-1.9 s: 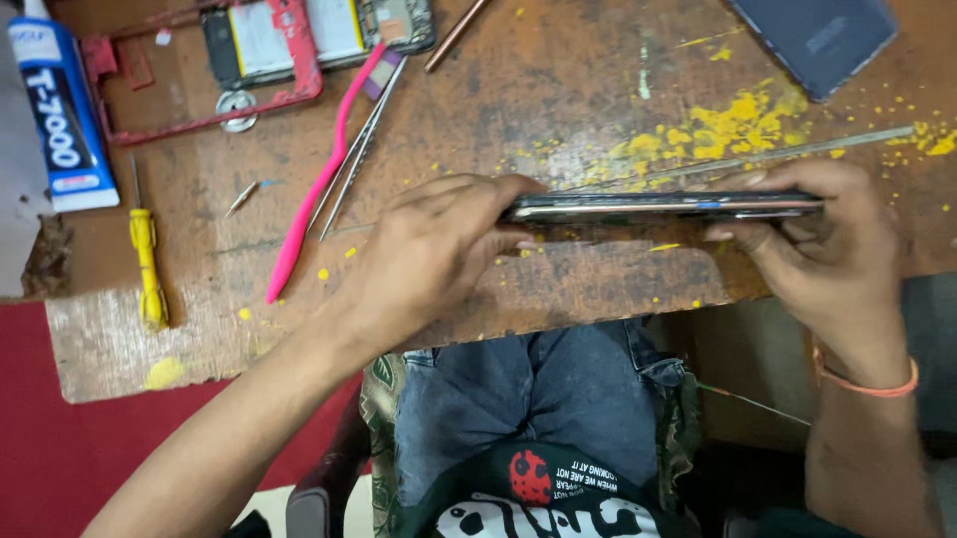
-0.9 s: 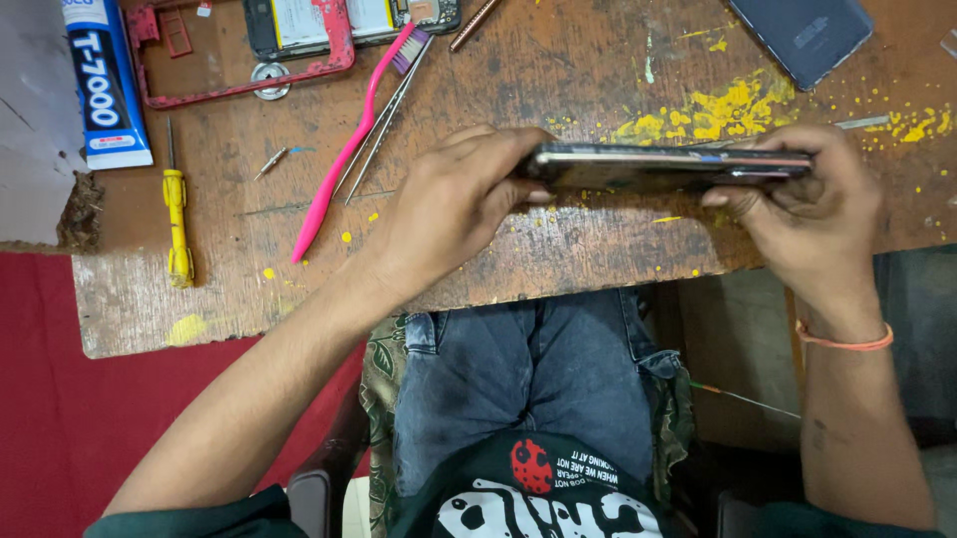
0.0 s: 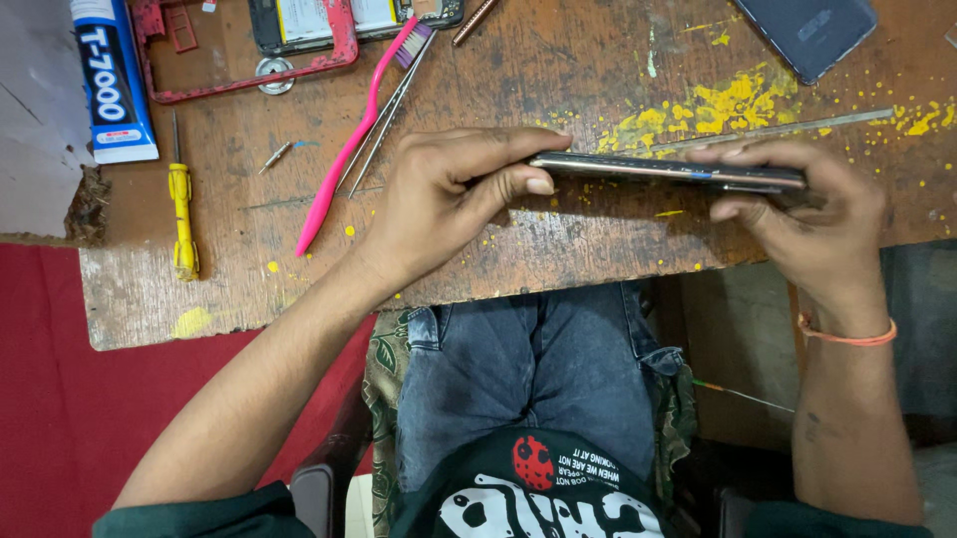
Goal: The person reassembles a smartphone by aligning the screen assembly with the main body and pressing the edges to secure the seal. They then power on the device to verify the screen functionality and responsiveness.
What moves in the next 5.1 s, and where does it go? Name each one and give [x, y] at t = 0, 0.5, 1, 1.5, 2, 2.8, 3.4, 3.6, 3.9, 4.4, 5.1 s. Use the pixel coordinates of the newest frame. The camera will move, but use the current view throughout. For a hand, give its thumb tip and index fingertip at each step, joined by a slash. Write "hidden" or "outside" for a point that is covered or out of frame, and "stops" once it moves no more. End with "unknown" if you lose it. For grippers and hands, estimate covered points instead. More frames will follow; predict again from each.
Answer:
black smartphone: [667, 173] [662, 180] [676, 180] [657, 186] [656, 187] [654, 198] [684, 142] outside outside outside outside
left hand: [546, 181]/[560, 138] [543, 180]/[560, 146] [559, 182]/[577, 151] [575, 215]/[594, 180] [618, 233]/[636, 192] [627, 262]/[656, 88] [634, 233]/[648, 2] [661, 91]/outside outside [597, 126]/outside [574, 123]/outside
right hand: [723, 196]/[735, 159] [735, 207]/[733, 170] [740, 217]/[728, 168] [731, 229]/[728, 191] [695, 233]/[698, 193] [671, 244]/[667, 232] [708, 185]/[725, 149] [723, 27]/outside outside outside outside

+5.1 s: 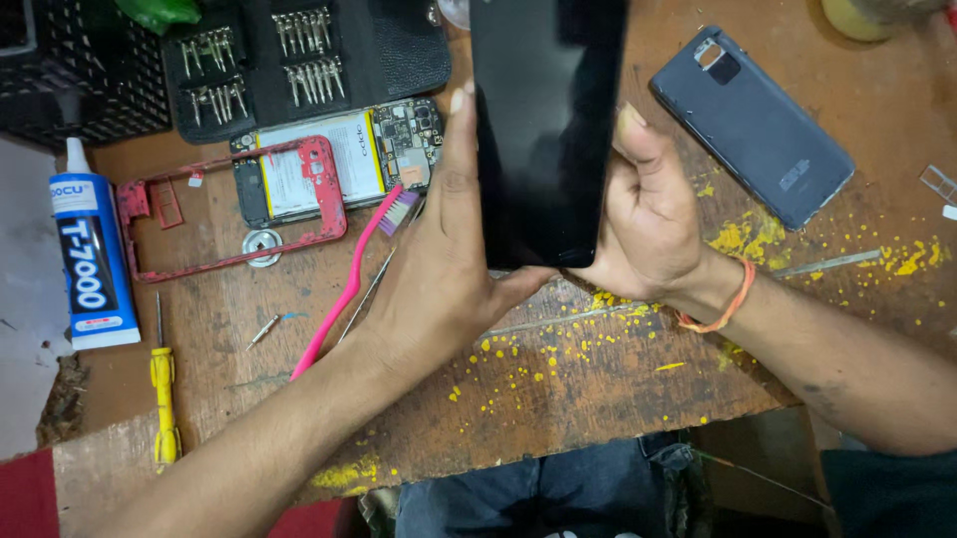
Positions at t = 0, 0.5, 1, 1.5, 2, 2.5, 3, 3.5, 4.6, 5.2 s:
black smartphone: [544, 120] [556, 127] [560, 135] [561, 130] [565, 126] [561, 127] [556, 128] [561, 124] [561, 129] [557, 131]
pink toothbrush: [345, 291] [345, 291] [345, 291] [345, 291] [341, 291] [319, 280] stops
left hand: [551, 279]/[452, 106] [557, 296]/[469, 100] [558, 302]/[472, 103] [551, 290]/[474, 105] [551, 287]/[477, 108] [548, 284]/[474, 109] [549, 288]/[474, 117] [550, 287]/[476, 112] [546, 284]/[469, 113] [545, 281]/[466, 109]
right hand: [626, 109]/[524, 101] [645, 111]/[514, 138] [646, 131]/[507, 138] [646, 140]/[522, 146] [650, 134]/[524, 151] [646, 122]/[525, 136] [643, 110]/[518, 146] [645, 108]/[522, 144] [646, 108]/[525, 135] [654, 107]/[535, 132]

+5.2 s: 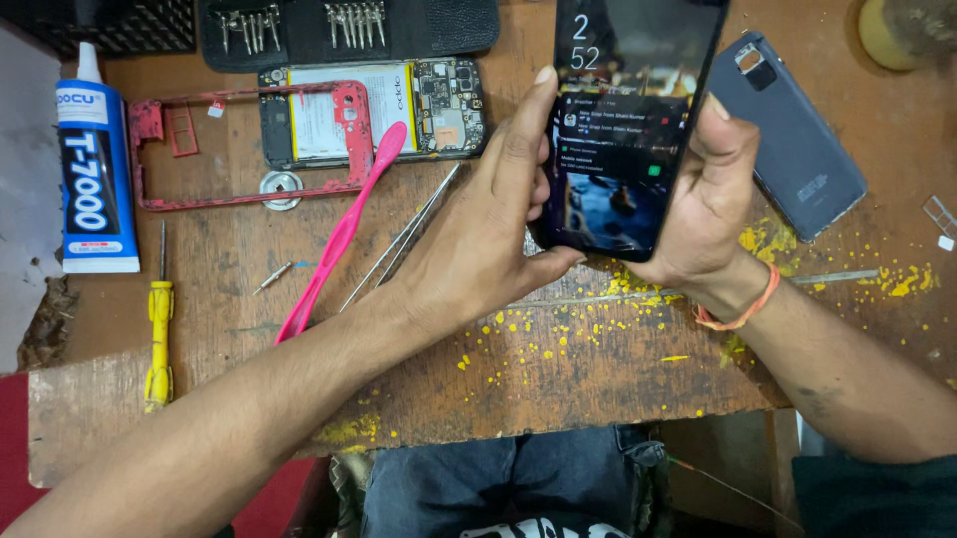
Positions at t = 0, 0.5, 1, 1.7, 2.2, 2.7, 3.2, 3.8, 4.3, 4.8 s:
black smartphone: [625, 108] [624, 105] [620, 108] [622, 108] [621, 107] [621, 105] [622, 110] [621, 108] [598, 119] [597, 138]
left hand: [578, 261]/[542, 69] [579, 263]/[538, 71] [578, 261]/[537, 66] [576, 261]/[534, 69] [574, 262]/[539, 74] [578, 267]/[540, 73] [580, 265]/[536, 73] [586, 270]/[544, 68] [535, 144]/[548, 96] [527, 139]/[524, 65]
right hand: [729, 95]/[598, 106] [713, 91]/[592, 111] [714, 88]/[588, 111] [715, 86]/[586, 116] [720, 89]/[586, 105] [711, 85]/[582, 107] [716, 87]/[582, 113] [762, 66]/[583, 101] [723, 126]/[530, 126] [676, 164]/[518, 146]

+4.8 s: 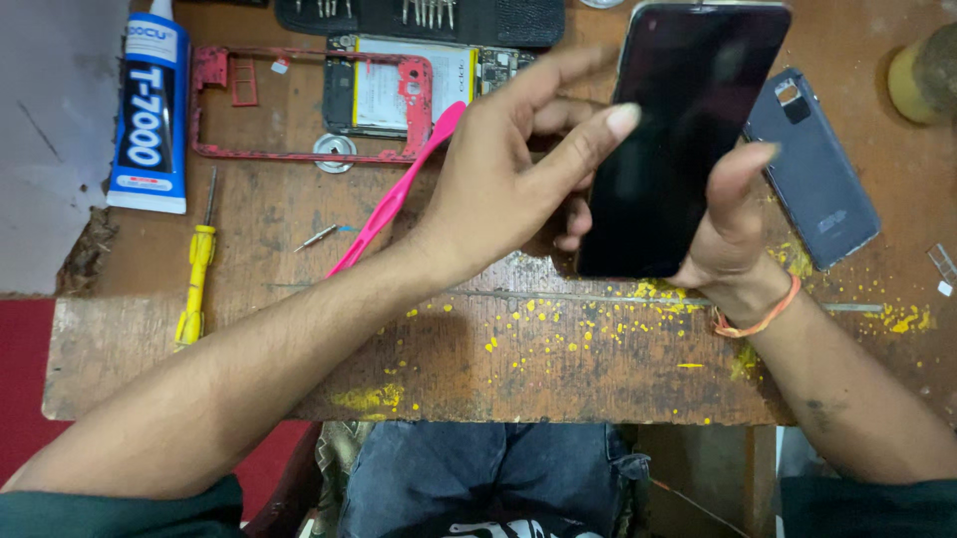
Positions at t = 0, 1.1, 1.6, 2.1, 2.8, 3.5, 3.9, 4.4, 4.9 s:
black smartphone: [679, 139] [733, 98] [737, 108] [725, 110] [724, 129] [732, 104] [749, 106] [735, 107] [714, 106]
left hand: [614, 130]/[614, 63] [650, 178]/[631, 141] [644, 190]/[634, 157] [657, 177]/[638, 122] [659, 178]/[640, 124] [658, 227]/[629, 166] [651, 210]/[628, 191] [656, 208]/[593, 218] [624, 168]/[636, 145]
right hand: [762, 169]/[592, 139] [771, 119]/[677, 108] [738, 156]/[673, 141] [716, 161]/[658, 132] [690, 184]/[656, 146] [800, 102]/[711, 103] [820, 94]/[754, 89] [804, 104]/[733, 113] [872, 83]/[682, 76]

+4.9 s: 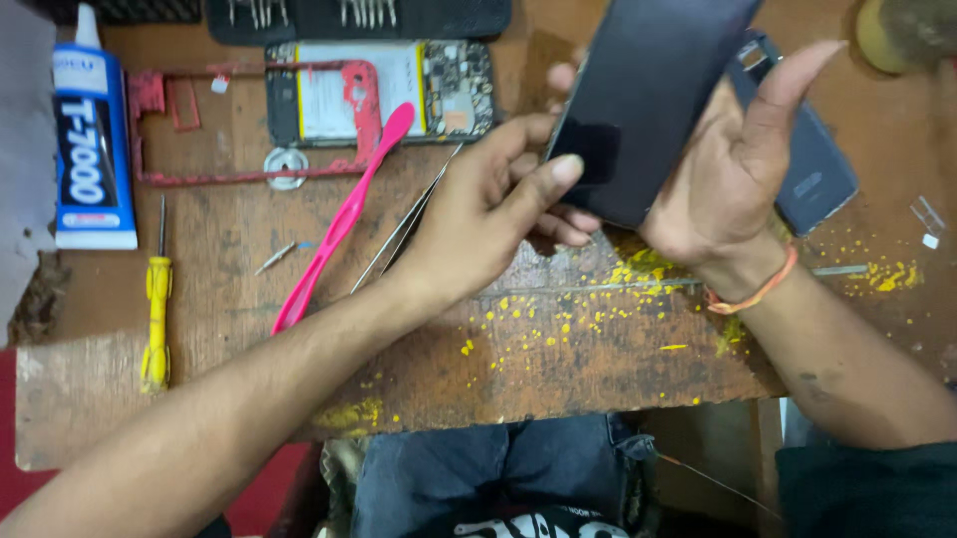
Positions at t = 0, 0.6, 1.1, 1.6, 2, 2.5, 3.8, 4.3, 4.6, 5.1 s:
black smartphone: [652, 93] [671, 85] [669, 94] [676, 95] [674, 97] [681, 103] [666, 96] [659, 110] [648, 106] [624, 125]
left hand: [566, 168]/[580, 139] [580, 184]/[608, 179] [581, 196]/[602, 173] [581, 196]/[593, 198] [583, 196]/[590, 204] [581, 199]/[593, 206] [581, 202]/[595, 168] [584, 196]/[569, 138] [595, 225]/[585, 114] [586, 224]/[603, 161]
right hand: [811, 53]/[616, 63] [775, 57]/[620, 58] [776, 66]/[622, 80] [781, 77]/[624, 94] [782, 66]/[633, 87] [791, 73]/[610, 121] [792, 72]/[594, 77] [758, 93]/[593, 69] [781, 66]/[620, 84] [775, 67]/[592, 96]

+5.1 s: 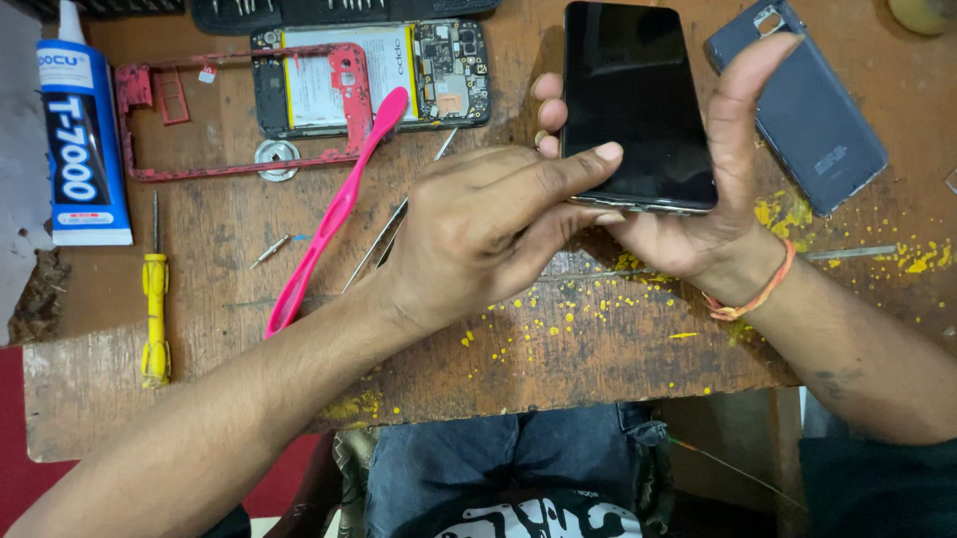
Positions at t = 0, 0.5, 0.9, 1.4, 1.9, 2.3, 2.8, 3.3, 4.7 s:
black smartphone: [634, 108] [629, 109] [645, 102] [684, 30] [640, 83] [653, 146] [617, 182] [575, 159] [677, 55]
left hand: [592, 216]/[609, 150] [604, 232]/[607, 163] [610, 224]/[618, 163] [624, 197]/[586, 49] [659, 247]/[618, 91] [675, 295]/[697, 186] [662, 291]/[743, 223] [697, 315]/[746, 260] [631, 271]/[562, 7]
right hand: [806, 37]/[600, 76] [793, 38]/[590, 86] [824, 40]/[592, 85] [577, 166]/[660, 35] [541, 201]/[616, 49] [629, 172]/[592, 88] [568, 246]/[544, 137] [561, 248]/[535, 149] outside/[605, 32]

